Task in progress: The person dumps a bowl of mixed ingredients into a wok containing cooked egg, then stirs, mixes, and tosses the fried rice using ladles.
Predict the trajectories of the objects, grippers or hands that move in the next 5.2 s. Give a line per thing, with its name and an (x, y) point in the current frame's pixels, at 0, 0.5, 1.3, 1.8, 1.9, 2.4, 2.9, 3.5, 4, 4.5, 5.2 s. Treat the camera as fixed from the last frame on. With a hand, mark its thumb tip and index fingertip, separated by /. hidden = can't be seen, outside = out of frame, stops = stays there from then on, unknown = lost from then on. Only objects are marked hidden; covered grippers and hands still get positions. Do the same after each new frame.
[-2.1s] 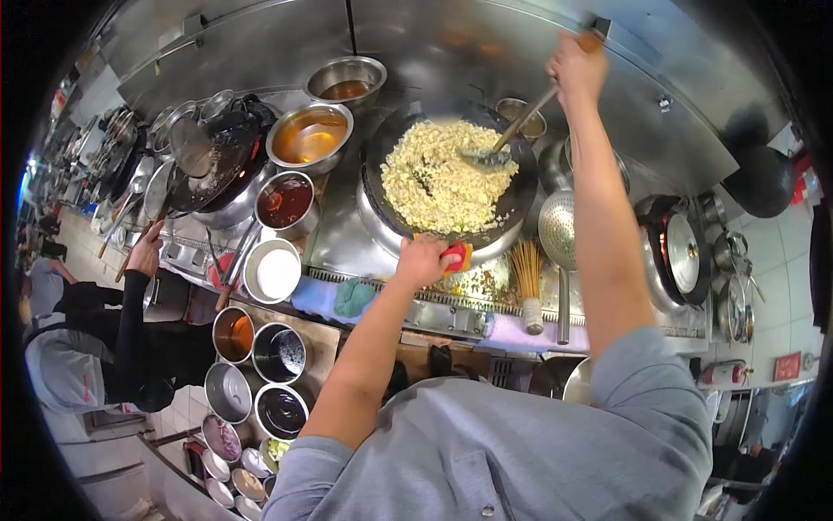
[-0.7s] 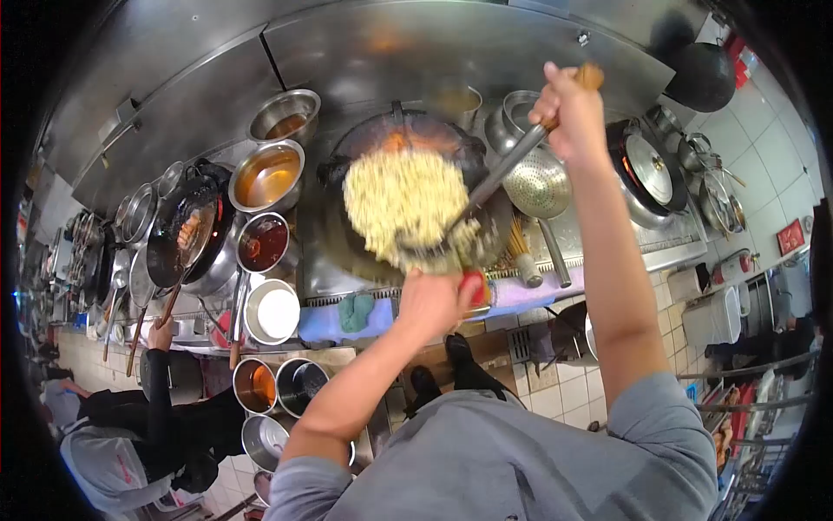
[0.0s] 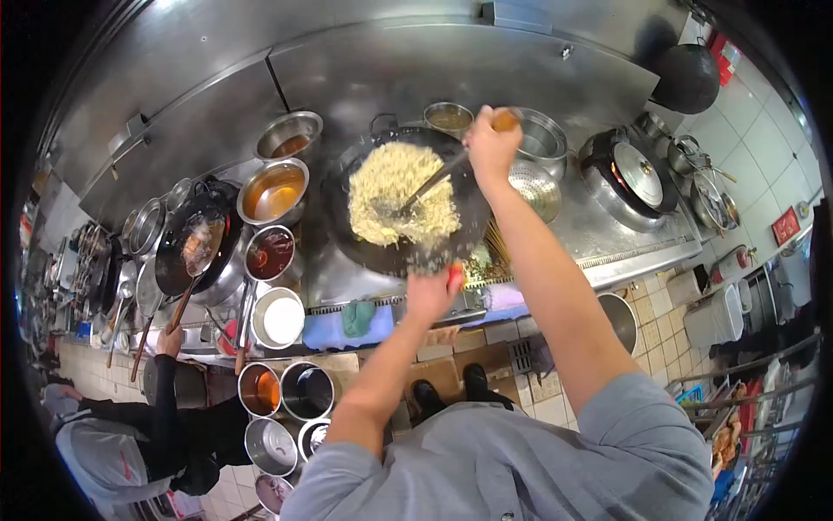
large black wok with fried rice: (406, 202) (410, 223) (410, 204) (417, 228) (416, 226) (403, 208) (408, 191) (408, 181) stops
long steel ladle with wooden grip: (440, 176) (455, 184) (449, 195) (472, 197) (498, 209) (489, 199) (474, 203) (454, 213) (471, 207) (456, 175) (427, 220)
red and orange cloth pad: (454, 277) (458, 304) (458, 285) (467, 313) (476, 298) (480, 251) (474, 244) (438, 246) stops
left hand: (463, 278)/(447, 281) (467, 300)/(449, 306) (469, 288)/(452, 289) (474, 307)/(460, 300) (483, 284)/(465, 285) (482, 255)/(460, 261) (479, 242)/(462, 249) (434, 248)/(426, 245) (432, 249)/(419, 251) stops
right hand: (483, 99)/(488, 110) (503, 109)/(509, 122) (501, 146)/(510, 157) (517, 149)/(527, 163) (535, 128)/(545, 145) (543, 127)/(548, 141) (534, 157)/(538, 167) (465, 225)/(460, 228) (528, 243)/(519, 224) (496, 200)/(489, 186) (473, 258)/(471, 244)

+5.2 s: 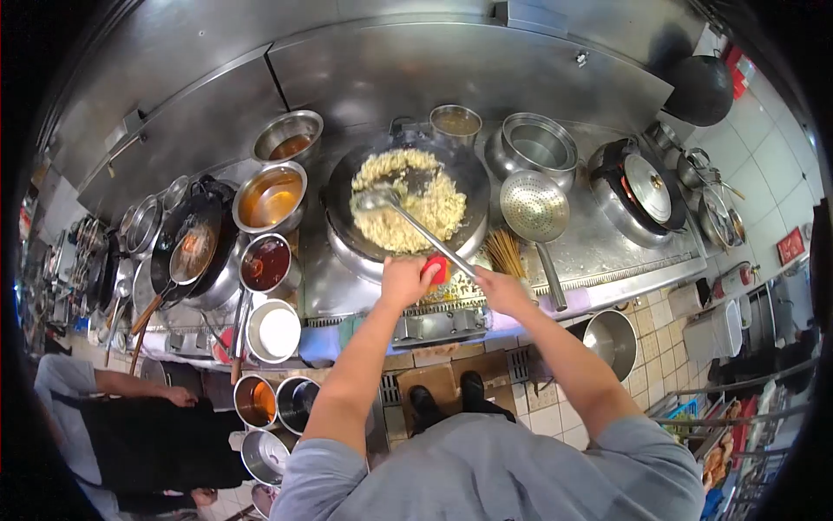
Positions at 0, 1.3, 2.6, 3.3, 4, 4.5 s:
long steel ladle with wooden grip: (429, 237) (465, 250) (425, 238) (458, 246) (457, 246) (498, 242)
red and orange cloth pad: (436, 270) (453, 281) (427, 270) (451, 290) (449, 287) (432, 264)
left hand: (437, 266)/(423, 268) (459, 288)/(444, 292) (429, 266)/(415, 270) (460, 296)/(443, 302) (457, 293)/(443, 298) (434, 265)/(423, 263)
right hand: (477, 280)/(475, 263) (524, 302)/(509, 280) (466, 278)/(463, 261) (519, 298)/(505, 275) (520, 299)/(507, 273) (556, 292)/(551, 272)

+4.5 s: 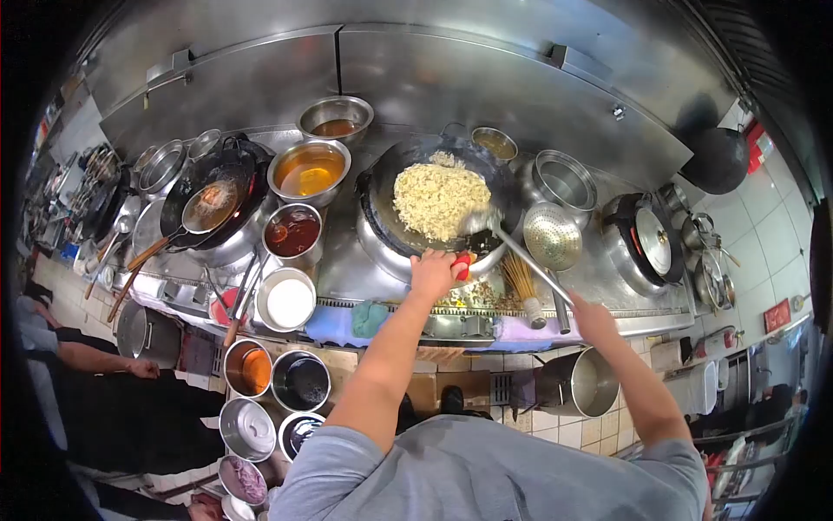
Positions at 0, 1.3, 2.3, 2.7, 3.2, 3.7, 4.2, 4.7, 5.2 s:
large black wok with fried rice: (442, 199) (459, 230) (447, 233) (447, 201) (449, 199) (446, 199) (450, 191) (447, 218) (454, 235)
long steel ladle with wooden grip: (526, 258) (571, 306) (492, 251) (572, 218) (531, 206) (520, 206) (488, 260) (500, 259) (557, 307)
red and orange cloth pad: (462, 266) (501, 288) (473, 323) (442, 268) (442, 267) (441, 267) (455, 262) (473, 304) (487, 289)
left hand: (464, 267)/(453, 263) (504, 282)/(479, 285) (478, 321)/(459, 324) (443, 269)/(433, 264) (444, 266)/(434, 263) (439, 268)/(428, 262) (461, 267)/(448, 272) (480, 309)/(466, 309) (495, 286)/(472, 291)
right hand: (570, 311)/(567, 292) (632, 351)/(615, 324) (534, 325)/(528, 299) (614, 254)/(605, 233) (565, 243)/(562, 223) (551, 242)/(550, 226) (530, 332)/(528, 300) (539, 318)/(531, 291) (614, 357)/(596, 326)

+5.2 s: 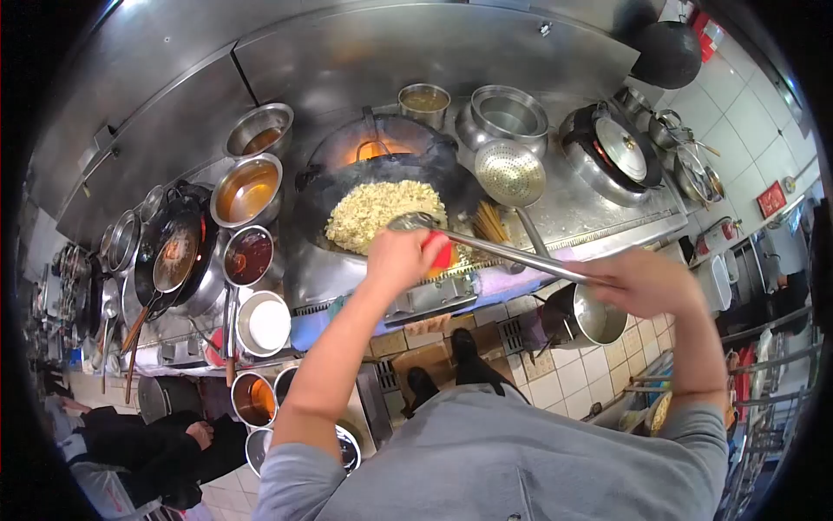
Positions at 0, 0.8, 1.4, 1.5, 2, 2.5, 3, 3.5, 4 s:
large black wok with fried rice: (387, 208) (382, 170) (378, 165) (379, 166) (379, 166) (392, 219) (381, 195) (384, 192) (388, 206)
long steel ladle with wooden grip: (512, 254) (417, 141) (361, 119) (388, 114) (416, 148) (476, 173) (438, 159) (426, 180) (431, 174)
red and orange cloth pad: (439, 253) (422, 232) (425, 229) (425, 229) (421, 233) (453, 277) (436, 243) (434, 268) (440, 292)
left hand: (445, 248)/(425, 259) (421, 235)/(409, 237) (425, 235)/(412, 237) (424, 233)/(411, 236) (423, 237)/(410, 244) (454, 256)/(437, 259) (443, 245)/(426, 250) (442, 270)/(422, 276) (448, 288)/(431, 290)
right hand: (594, 294)/(564, 264) (427, 65)/(439, 79) (341, 53)/(355, 67) (358, 64)/(375, 75) (437, 93)/(448, 111) (525, 61)/(536, 83) (471, 44)/(482, 63) (473, 89)/(480, 110) (482, 95)/(489, 112)

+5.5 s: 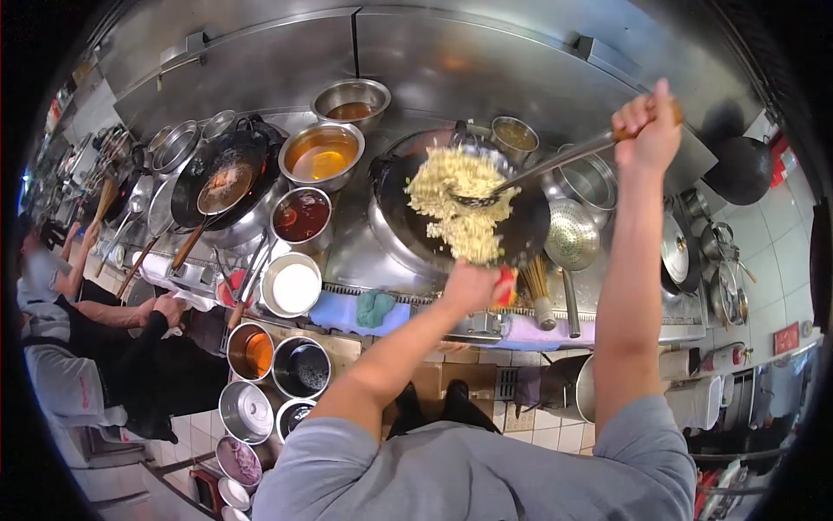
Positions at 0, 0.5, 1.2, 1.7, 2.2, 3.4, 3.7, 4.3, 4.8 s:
large black wok with fried rice: (466, 208) (468, 193) (468, 186) (470, 190) (464, 206) (474, 206) (473, 233) (467, 194) (467, 191)
long steel ladle with wooden grip: (557, 162) (544, 163) (511, 147) (525, 183) (515, 194) (547, 227) (582, 251) (499, 245) (497, 244)
red and orange cloth pad: (504, 285) (493, 268) (481, 266) (485, 267) (487, 300) (502, 282) (509, 305) (479, 267) (474, 264)
left hand: (509, 286)/(495, 283) (491, 276)/(481, 264) (479, 268)/(468, 263) (485, 268)/(472, 267) (494, 305)/(476, 305) (509, 279)/(486, 283) (516, 303)/(493, 305) (484, 267)/(472, 266) (474, 262)/(460, 260)
right hand: (658, 84)/(654, 110) (558, 86)/(564, 106) (539, 79)/(543, 96) (585, 131)/(586, 149) (589, 130)/(592, 146) (612, 175)/(614, 193) (642, 189)/(645, 207) (520, 265)/(504, 262) (529, 298)/(532, 279)

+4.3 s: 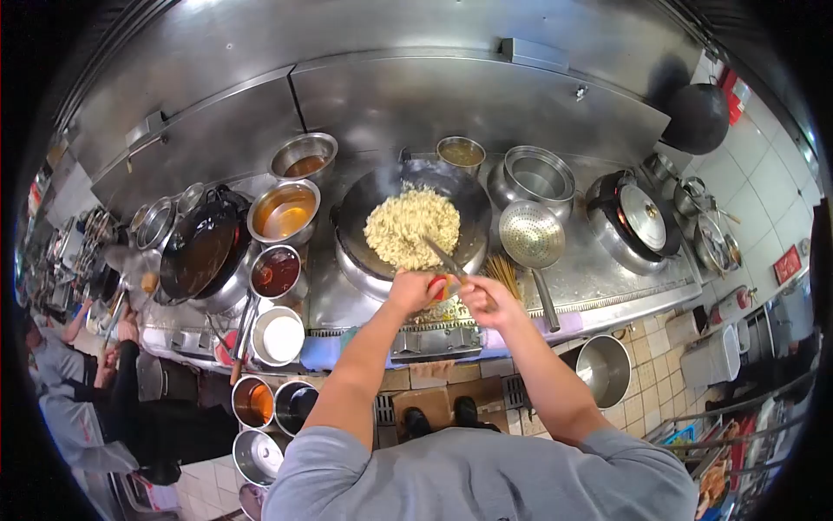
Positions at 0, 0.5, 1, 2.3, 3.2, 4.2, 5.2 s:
large black wok with fried rice: (414, 221) (414, 219) (410, 221) (411, 247) (416, 233) (412, 216) (413, 234)
long steel ladle with wooden grip: (449, 262) (452, 261) (488, 201) (504, 300) (462, 268) (484, 255) (487, 283)
red and orange cloth pad: (440, 287) (436, 285) (419, 288) (456, 296) (446, 317) (423, 283) (455, 287)
left hand: (444, 285)/(434, 287) (434, 283)/(423, 283) (420, 285)/(410, 286) (457, 291)/(438, 300) (451, 320)/(435, 326) (420, 281)/(414, 272) (462, 291)/(447, 296)
right hand: (473, 275)/(458, 277) (494, 304)/(493, 285) (535, 228)/(527, 213) (581, 342)/(557, 315) (505, 323)/(496, 302) (528, 286)/(521, 272) (549, 322)/(532, 302)

